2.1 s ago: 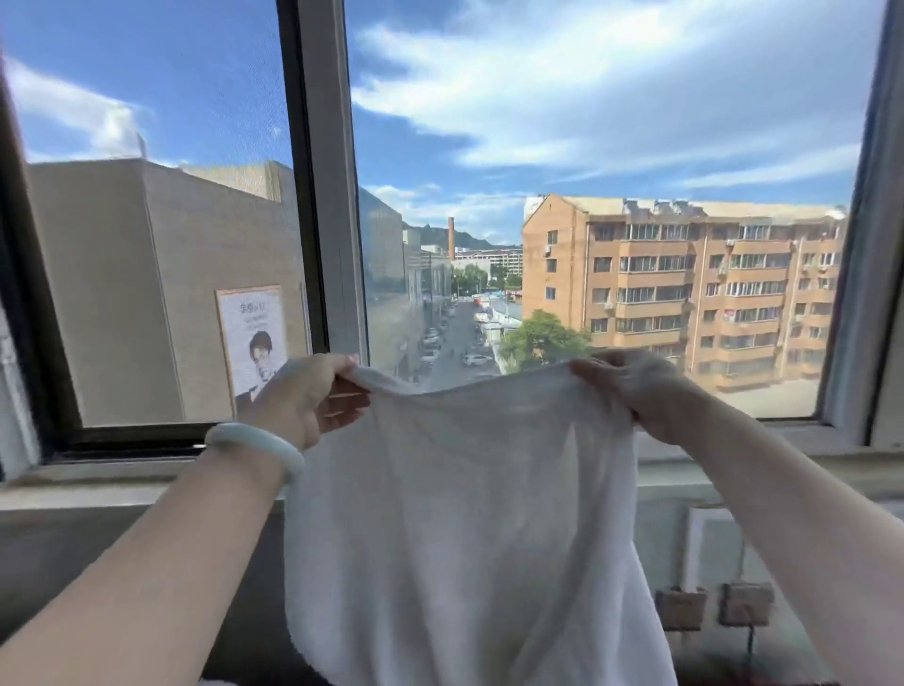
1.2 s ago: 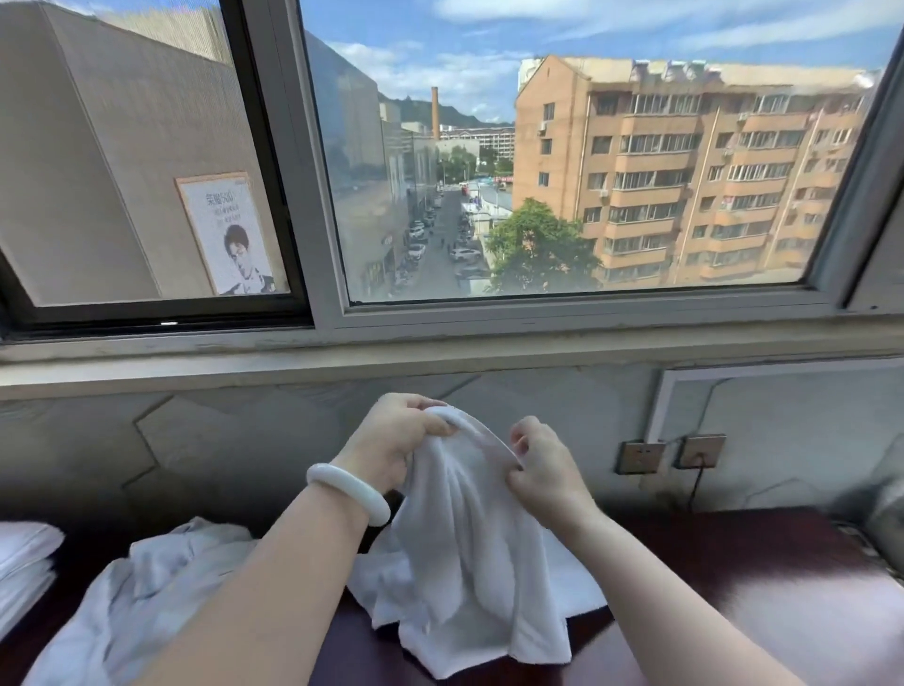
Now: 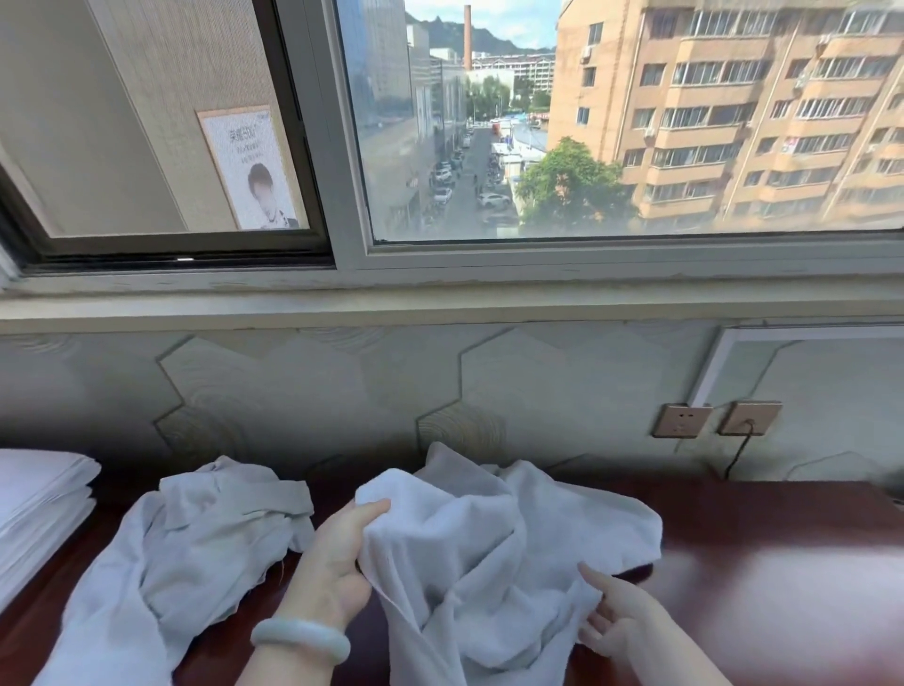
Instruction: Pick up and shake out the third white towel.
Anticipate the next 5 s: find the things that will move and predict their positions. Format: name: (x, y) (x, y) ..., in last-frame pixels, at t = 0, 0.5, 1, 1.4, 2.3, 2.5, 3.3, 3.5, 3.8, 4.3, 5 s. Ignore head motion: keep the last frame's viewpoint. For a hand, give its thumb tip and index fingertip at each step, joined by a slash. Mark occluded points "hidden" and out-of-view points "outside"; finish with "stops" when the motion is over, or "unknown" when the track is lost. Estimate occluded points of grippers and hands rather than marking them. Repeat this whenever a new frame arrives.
white towel: (487, 566) (489, 522) (452, 540) (452, 554) (468, 556) (474, 563) (487, 496) (487, 556) (481, 576) (474, 567) (467, 574)
left hand: (394, 514)/(401, 497) (339, 469)/(374, 372) (438, 577)/(448, 588) (453, 588)/(459, 600) (436, 545)/(446, 567) (446, 570)/(452, 576) (486, 491)/(492, 501) (457, 560)/(478, 543) (456, 517)/(481, 527) (438, 501)/(462, 465) (421, 489)/(451, 494)
right hand: (569, 574)/(572, 586) (607, 423)/(564, 383) (452, 575)/(420, 565) (480, 557)/(472, 561) (477, 536)/(476, 537) (506, 559)/(495, 565) (489, 483)/(486, 474) (484, 534)/(476, 523) (472, 542)/(461, 523) (472, 474)/(465, 429) (470, 475)/(467, 490)

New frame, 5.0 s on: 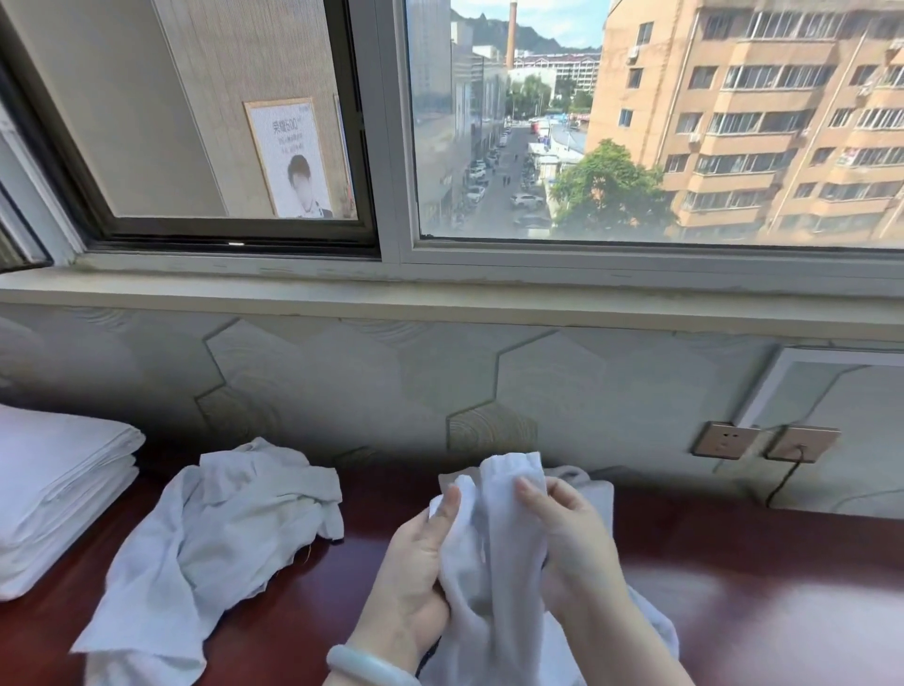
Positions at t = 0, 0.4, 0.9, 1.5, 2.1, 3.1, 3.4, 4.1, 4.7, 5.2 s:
white towel: (506, 580) (499, 588) (495, 572) (558, 504) (569, 441) (666, 550) (692, 558) (699, 542) (653, 459) (611, 399)
left hand: (463, 489)/(491, 497) (493, 470)/(505, 485) (491, 458)/(506, 470) (527, 371)/(516, 405) (441, 407)/(462, 410) (564, 587)/(594, 567) (577, 565)/(609, 542) (571, 510)/(571, 530) (466, 391)/(488, 390) (442, 271)/(412, 268)
right hand: (513, 479)/(509, 495) (495, 475)/(497, 470) (512, 472)/(482, 424) (525, 345)/(539, 343) (820, 247)/(843, 254) outside outside outside outside outside

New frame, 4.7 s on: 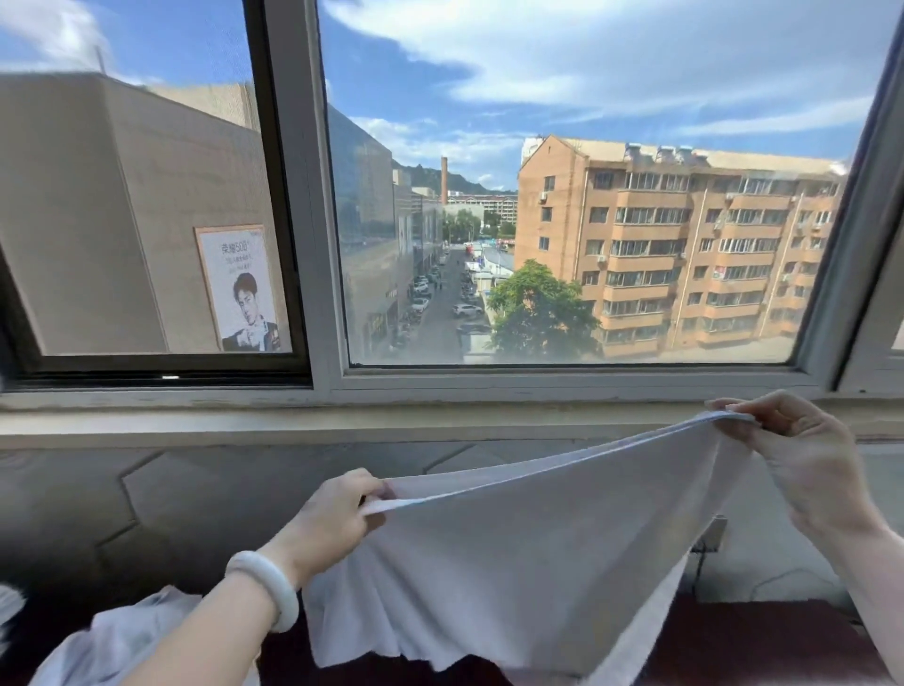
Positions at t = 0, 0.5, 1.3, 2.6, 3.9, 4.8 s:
white towel: (537, 559) (492, 508) (484, 563) (468, 667) (499, 628) (468, 588)
left hand: (381, 509)/(400, 506) (353, 405)/(327, 405) (329, 485)/(329, 492) (475, 548)/(479, 545) (356, 574)/(402, 585) (317, 478)/(326, 447)
right hand: (722, 420)/(732, 415) (715, 359)/(735, 368) (701, 447)/(700, 434) (471, 573)/(457, 552) (580, 493)/(571, 490) (567, 496)/(564, 495)

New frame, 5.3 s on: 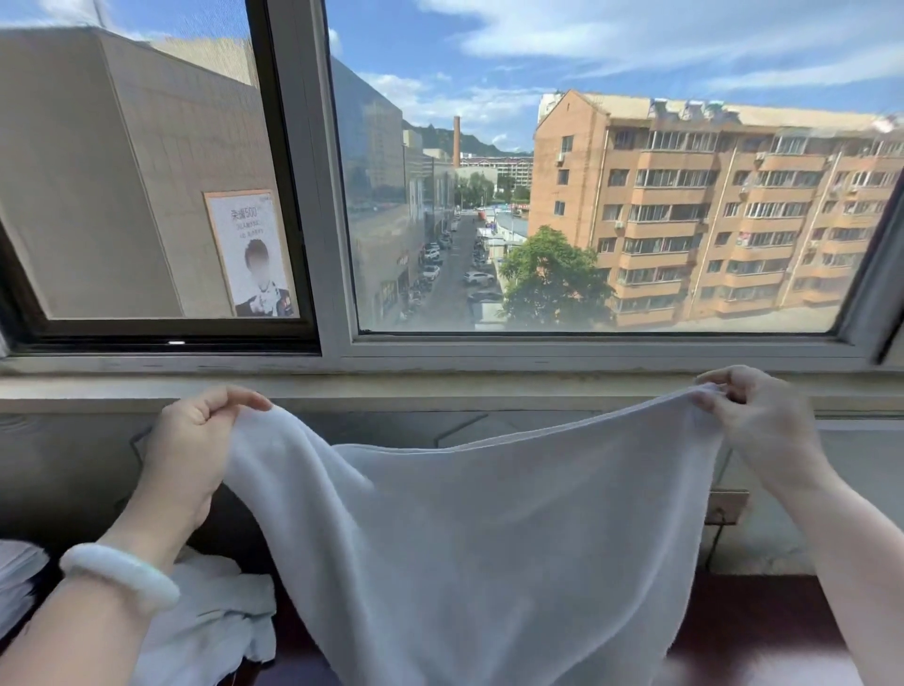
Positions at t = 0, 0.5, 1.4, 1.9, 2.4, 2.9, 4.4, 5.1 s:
white towel: (494, 566) (473, 600) (478, 650) (479, 666) (503, 665) (547, 661) (564, 670) (527, 398)
left hand: (232, 409)/(273, 403) (236, 437)/(247, 447) (478, 542)/(473, 555) (473, 565)/(490, 547) (475, 613)/(512, 596) (524, 655)/(532, 660) (485, 595)/(493, 603) (341, 194)/(356, 197)
right hand: (688, 389)/(691, 387) (677, 402)/(683, 415) (486, 536)/(487, 555) (474, 563)/(481, 567) (588, 577)/(580, 558) (704, 630)/(699, 598) (750, 639)/(742, 614) (725, 266)/(737, 252)

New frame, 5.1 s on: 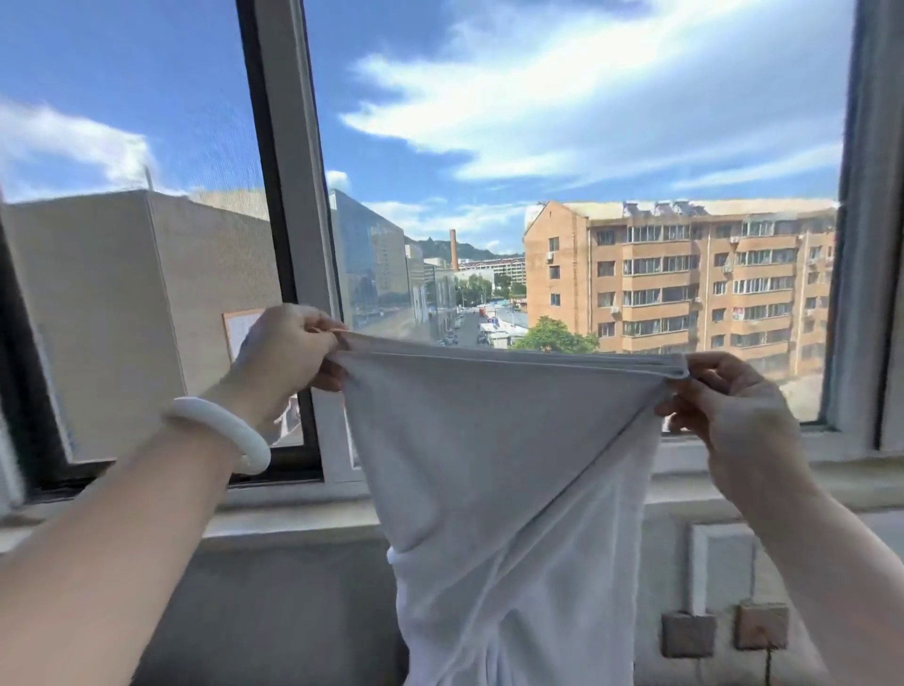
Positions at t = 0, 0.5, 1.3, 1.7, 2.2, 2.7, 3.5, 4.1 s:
white towel: (508, 523) (474, 553) outside outside (490, 676) (475, 405) (484, 430) (492, 460)
left hand: (334, 347)/(347, 348) (302, 434)/(318, 429) outside outside (359, 554)/(334, 550) (312, 231)/(289, 243) (314, 229)/(293, 220) (299, 281)/(279, 248)
right hand: (670, 385)/(674, 375) (625, 436)/(619, 428) (661, 654)/(663, 630) (673, 661)/(666, 634) (623, 521)/(628, 514) (643, 218)/(653, 224) (629, 198)/(637, 199) (690, 231)/(698, 243)

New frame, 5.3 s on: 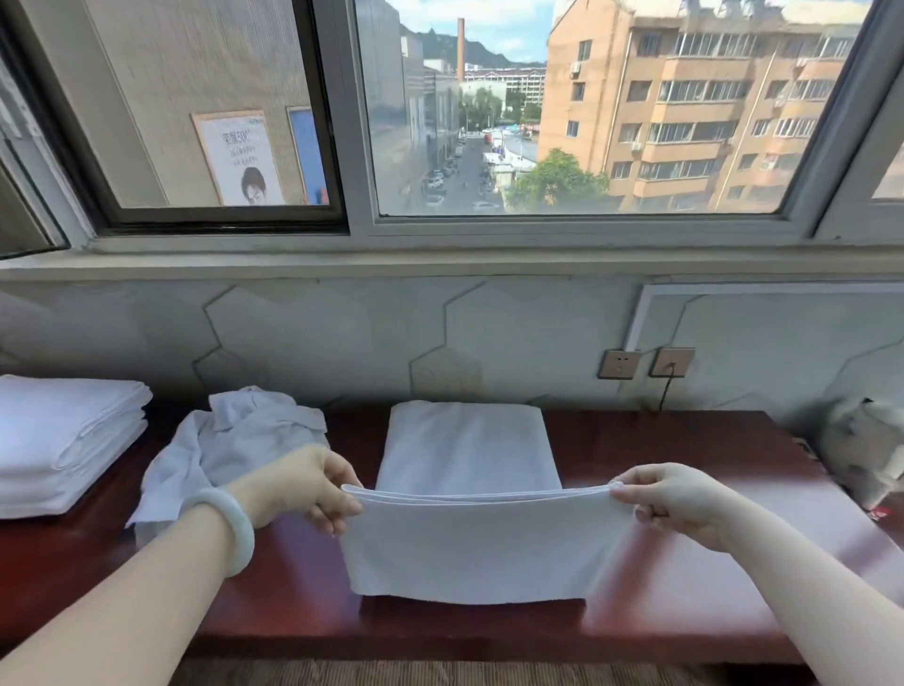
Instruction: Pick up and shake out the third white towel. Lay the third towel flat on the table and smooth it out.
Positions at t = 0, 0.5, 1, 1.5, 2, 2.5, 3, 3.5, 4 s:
left hand: (353, 513)/(353, 505) (384, 538)/(365, 548) (378, 555)/(375, 560) (389, 555)/(377, 572) (379, 526)/(374, 541) (384, 526)/(376, 545) (363, 583)/(358, 603) (359, 578)/(358, 588) (417, 534)/(395, 505)
right hand: (609, 498)/(612, 499) (560, 517)/(579, 533) (566, 565)/(571, 557) (537, 507)/(539, 475) (520, 499)/(536, 498) (557, 530)/(549, 535) (566, 585)/(578, 595) (580, 560)/(585, 568) (525, 530)/(539, 501)

